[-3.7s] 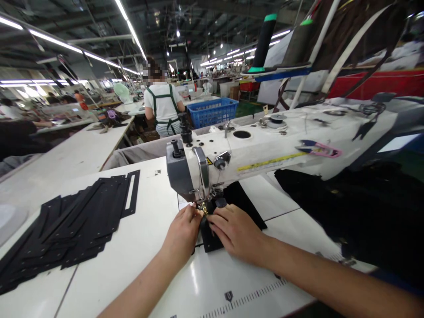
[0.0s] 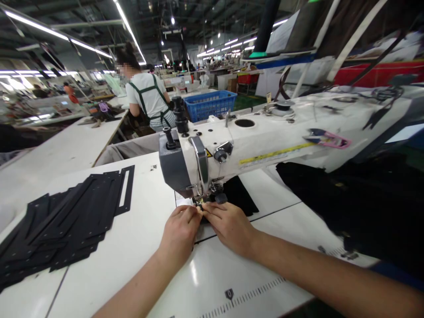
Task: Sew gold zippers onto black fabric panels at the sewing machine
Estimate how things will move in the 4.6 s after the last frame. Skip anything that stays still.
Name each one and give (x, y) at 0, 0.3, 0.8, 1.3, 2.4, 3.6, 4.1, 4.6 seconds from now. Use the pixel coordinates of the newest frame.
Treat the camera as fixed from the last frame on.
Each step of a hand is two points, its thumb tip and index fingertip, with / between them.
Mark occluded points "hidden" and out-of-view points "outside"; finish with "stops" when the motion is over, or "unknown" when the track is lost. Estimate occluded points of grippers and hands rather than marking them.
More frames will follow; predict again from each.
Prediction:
black fabric panel with gold zipper and slotted trim: (232, 199) (230, 199) (229, 195) (227, 193) (227, 191) (242, 217) (234, 234) (240, 226)
left hand: (200, 219)/(206, 216) (198, 230)/(203, 222) (198, 220)/(204, 214) (196, 217)/(202, 214) (194, 210)/(198, 211) (187, 219)/(200, 225) (242, 276)/(255, 249) (207, 229)/(209, 220)
right hand: (208, 218)/(200, 214) (211, 227)/(203, 215) (209, 217)/(202, 209) (207, 213)/(200, 207) (206, 209)/(199, 207) unknown

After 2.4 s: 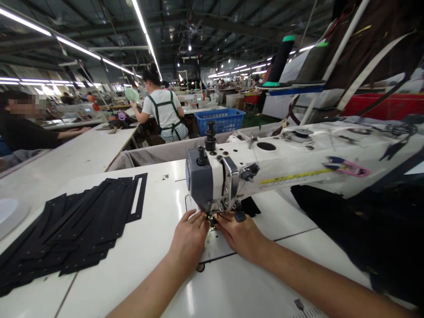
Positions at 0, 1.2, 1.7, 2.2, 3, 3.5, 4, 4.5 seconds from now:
black fabric panel with gold zipper and slotted trim: (242, 208) (260, 236) (254, 253) (257, 246) (253, 241) stops
left hand: (208, 224)/(211, 225) (207, 232)/(217, 240) (261, 304)/(274, 274) (223, 245)/(225, 236) (213, 230)/(215, 227) (213, 228)/(214, 226) (211, 224)/(213, 224) (211, 224)/(213, 223)

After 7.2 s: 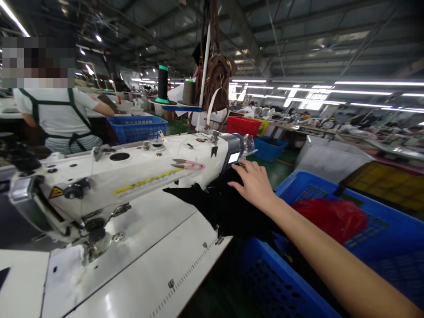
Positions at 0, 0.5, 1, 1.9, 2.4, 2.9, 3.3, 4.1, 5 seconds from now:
black fabric panel with gold zipper and slotted trim: (199, 203) (199, 203) (199, 203) (199, 203) (199, 203) (199, 203) (198, 212) (194, 220) (194, 220)
black fabric panel with gold zipper: (242, 194) (229, 244) outside outside hidden outside outside outside outside
right hand: (232, 179)/(233, 170) outside unknown

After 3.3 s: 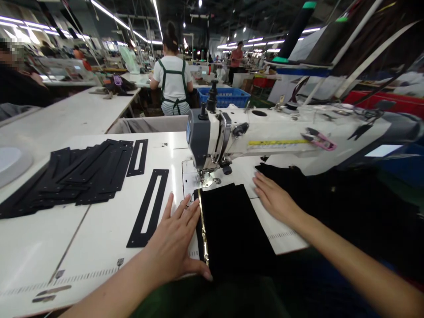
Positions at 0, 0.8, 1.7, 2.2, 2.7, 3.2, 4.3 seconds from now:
black fabric panel with gold zipper and slotted trim: (291, 187) (279, 192) stops
black fabric panel with gold zipper: (233, 231) (235, 226) (231, 229) (230, 222) (231, 223) (235, 222) (231, 213)
black slotted trim strip: (149, 207) (149, 207) (149, 207) (164, 240) (170, 214) (211, 234) (204, 212)
left hand: (216, 281)/(206, 208) (218, 277)/(203, 201) (190, 266)/(208, 247) (154, 293)/(171, 246) (164, 198)/(171, 195) (200, 209)/(207, 206) (192, 207)/(207, 197)
right hand: (254, 189)/(248, 181) (226, 196)/(221, 188) (209, 218)/(203, 196) (212, 212)/(203, 195) (212, 212)/(204, 195) (217, 213)/(207, 194) (219, 214)/(214, 188)

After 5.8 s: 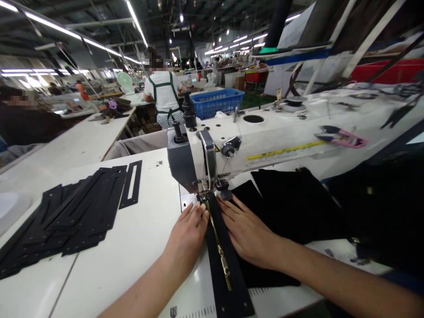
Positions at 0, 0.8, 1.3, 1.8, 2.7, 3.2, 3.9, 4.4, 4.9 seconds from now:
black fabric panel with gold zipper: (250, 238) (249, 233) (249, 234) (252, 235) (248, 228) (251, 225) (241, 207) (237, 198) (231, 200)
black slotted trim strip: (222, 252) (221, 246) (223, 248) (223, 249) (213, 239) (218, 231) (213, 216) (210, 207) (209, 214)
left hand: (203, 223)/(211, 214) (204, 220)/(211, 211) (206, 219)/(212, 212) (206, 218)/(211, 212) (201, 237)/(211, 226) (208, 238)/(213, 229) (207, 219)/(212, 213) (199, 212)/(209, 207) (196, 230)/(207, 209)
right hand: (224, 229)/(207, 210) (224, 225)/(207, 210) (225, 226)/(209, 208) (224, 225)/(210, 209) (235, 292)/(224, 282) (237, 295)/(219, 274) (228, 254)/(217, 248) (220, 234)/(213, 233) (210, 207)/(206, 209)

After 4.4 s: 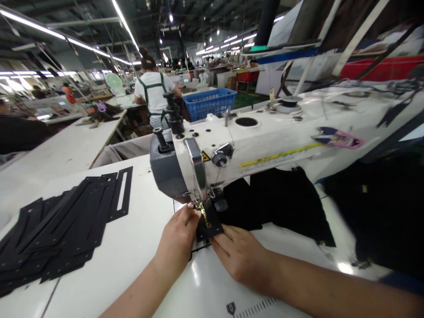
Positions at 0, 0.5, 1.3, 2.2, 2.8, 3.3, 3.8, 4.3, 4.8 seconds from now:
black fabric panel with gold zipper and slotted trim: (291, 201) (291, 201) (291, 201) (291, 201) (291, 201) (291, 201) (291, 201) (310, 215) (322, 259)
black fabric panel with gold zipper: (233, 205) (228, 207) (228, 205) (227, 204) (229, 198) (230, 195) (233, 193) (232, 198) (231, 200)
black slotted trim strip: (206, 216) (205, 224) (207, 220) (204, 216) (203, 211) stops
left hand: (195, 223)/(205, 216) (191, 243)/(202, 219) (197, 238)/(209, 230) (201, 234)/(206, 231) (196, 226)/(202, 220) (196, 218)/(201, 216) (197, 218)/(200, 216) (217, 240)/(223, 228) (237, 241)/(239, 224)
right hand: (217, 248)/(210, 245) (206, 217)/(201, 218) (212, 204)/(210, 207) (214, 229)/(208, 233) (214, 214)/(208, 219) (212, 205)/(212, 215) (210, 206)/(209, 214) (288, 244)/(302, 259) (260, 232)/(263, 219)

